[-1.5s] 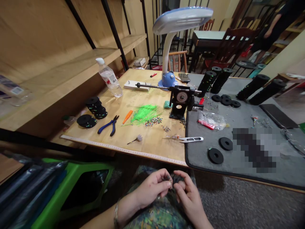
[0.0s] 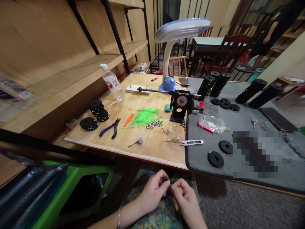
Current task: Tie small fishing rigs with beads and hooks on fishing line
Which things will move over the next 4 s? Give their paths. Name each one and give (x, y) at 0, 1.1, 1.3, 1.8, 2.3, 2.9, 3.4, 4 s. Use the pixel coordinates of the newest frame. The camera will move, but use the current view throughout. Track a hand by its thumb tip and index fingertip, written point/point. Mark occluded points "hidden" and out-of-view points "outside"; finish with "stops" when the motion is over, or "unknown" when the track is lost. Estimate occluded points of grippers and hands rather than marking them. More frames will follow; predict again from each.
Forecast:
bunch of dark stopper beads on wire loops: (169, 183) (171, 185) (171, 185) (171, 183) (166, 182) (165, 183) (160, 176) (163, 179)
left hand: (173, 181)/(168, 185) (174, 186)/(171, 189) (172, 187)/(171, 189) (172, 187)/(171, 188) (170, 188)/(170, 188) (172, 186)/(172, 187) (167, 174)/(165, 179) (172, 184)/(172, 183)
right hand: (173, 183)/(174, 193) (175, 179)/(175, 185) (176, 178)/(176, 185) (178, 177)/(177, 183) (177, 178)/(176, 185) (175, 180)/(174, 185) (175, 191)/(178, 198) (174, 186)/(177, 194)

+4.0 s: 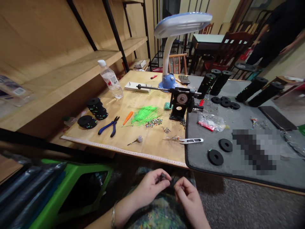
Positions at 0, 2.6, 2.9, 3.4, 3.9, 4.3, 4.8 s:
bunch of dark stopper beads on wire loops: (163, 177) (160, 139) stops
small metal swivel: hidden hidden (167, 128) (167, 183) stops
left hand: (171, 182)/(171, 181) (165, 124)/(165, 127) (165, 129)/(166, 132) (170, 179)/(166, 177) stops
right hand: (174, 184)/(177, 192) (180, 171)/(179, 177) (179, 171)/(179, 178) (168, 184)/(172, 194) (168, 188)/(173, 195) stops

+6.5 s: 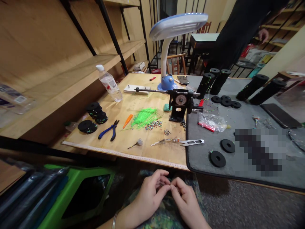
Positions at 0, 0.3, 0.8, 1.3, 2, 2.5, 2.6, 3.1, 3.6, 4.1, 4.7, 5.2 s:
bunch of dark stopper beads on wire loops: (160, 142) (160, 142) (160, 142) (160, 142) (160, 142) (160, 142) (160, 142) (160, 142) (156, 141) (153, 140) (166, 188) (168, 184)
thin clear fishing line: (171, 185) (169, 185) (170, 182) (167, 163) hidden hidden hidden hidden hidden hidden (172, 181) (170, 181)
left hand: (169, 186)/(171, 177) (168, 177)/(167, 184) (169, 176)/(164, 182) (140, 159)/(136, 165) (147, 154)/(145, 163) (155, 191)/(158, 204) (155, 192)/(160, 202) (159, 181)/(160, 187) (160, 144)/(165, 136) (154, 143)/(155, 142) (173, 183)/(166, 185) (174, 184)/(166, 186)
right hand: (170, 184)/(172, 194) (170, 187)/(170, 195) (179, 187)/(178, 195) (193, 162)/(193, 169) (199, 160)/(194, 159) (154, 212)/(157, 178) (152, 210)/(155, 179) (162, 186)/(165, 194) (174, 178)/(174, 184) (174, 177)/(174, 183) (174, 179)/(172, 185) (171, 179)/(170, 184)

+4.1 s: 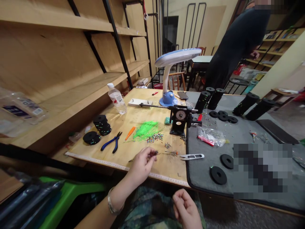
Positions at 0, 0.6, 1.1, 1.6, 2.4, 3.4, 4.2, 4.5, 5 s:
bunch of dark stopper beads on wire loops: (154, 153) (166, 206) (168, 202) (168, 205) (168, 205) (168, 207) (167, 203) stops
left hand: (155, 156)/(156, 155) (173, 200)/(166, 203) (174, 201)/(166, 205) (172, 197)/(168, 201) (174, 201)/(168, 206) (172, 202)/(169, 204) (172, 198)/(167, 202) stops

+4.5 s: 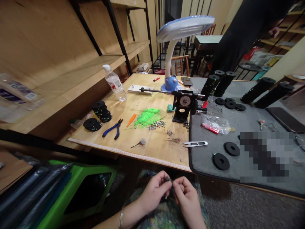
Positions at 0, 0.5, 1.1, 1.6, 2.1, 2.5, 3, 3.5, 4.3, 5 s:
bunch of dark stopper beads on wire loops: (169, 185) (170, 185) (170, 183) (171, 183) (171, 185) (169, 184) (168, 186) (166, 183) (159, 174) (161, 177)
left hand: (173, 181)/(169, 184) (174, 181)/(169, 184) (171, 183)/(170, 186) (172, 183)/(171, 187) (173, 185)/(172, 188) (175, 187)/(173, 189) (175, 190)/(171, 185) (172, 186)/(172, 187) (163, 174)/(164, 175) (174, 180)/(172, 182)
right hand: (173, 180)/(174, 188) (173, 180)/(174, 188) (173, 180)/(175, 188) (173, 180)/(173, 184) (178, 176)/(177, 181) (179, 175)/(178, 181) (179, 178)/(179, 183) (177, 178)/(177, 184) (173, 190)/(176, 196) (173, 184)/(175, 191)

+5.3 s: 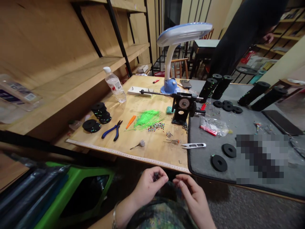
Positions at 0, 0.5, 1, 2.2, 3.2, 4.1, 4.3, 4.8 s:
bunch of dark stopper beads on wire loops: (157, 176) (158, 182) hidden (154, 141) stops
bunch of orange stopper beads on wire loops: (174, 142) (174, 142) (174, 142) hidden (166, 182) stops
left hand: (170, 177)/(167, 181) (166, 180)/(166, 187) (156, 152)/(159, 147) (173, 142)/(179, 143) (174, 186)/(169, 184) (172, 182)/(167, 183) stops
right hand: (179, 181)/(176, 178) (166, 183)/(165, 186) (175, 178)/(176, 185) (181, 180)/(179, 186) (175, 181)/(174, 187) (168, 185)/(172, 194) stops

